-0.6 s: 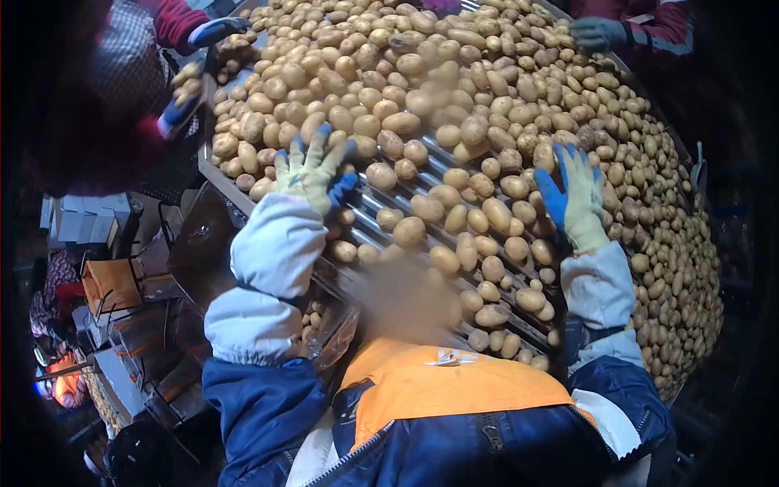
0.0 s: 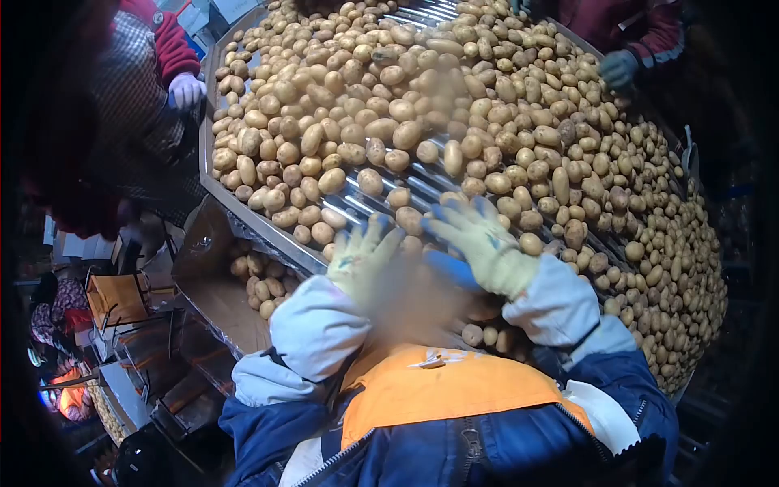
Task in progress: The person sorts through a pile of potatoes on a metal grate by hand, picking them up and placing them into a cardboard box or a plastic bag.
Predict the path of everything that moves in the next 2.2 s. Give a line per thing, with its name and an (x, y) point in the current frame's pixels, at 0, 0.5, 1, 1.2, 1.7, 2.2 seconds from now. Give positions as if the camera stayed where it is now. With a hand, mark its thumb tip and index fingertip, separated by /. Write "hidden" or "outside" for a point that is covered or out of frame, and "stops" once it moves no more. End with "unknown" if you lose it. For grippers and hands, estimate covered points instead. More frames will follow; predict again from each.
oval yellow-brown potato: hidden hidden (387, 236) (357, 247) (364, 246) (355, 249)
left hand: (402, 266)/(400, 233) (392, 251)/(395, 224) (360, 214)/(394, 213) (332, 227)/(350, 219) (352, 227)/(365, 219) (338, 228)/(358, 220)
right hand: (434, 257)/(429, 225) (418, 144)/(403, 122) (414, 225)/(416, 182) (481, 193)/(499, 160) (440, 192)/(443, 156) (502, 223)/(513, 179)

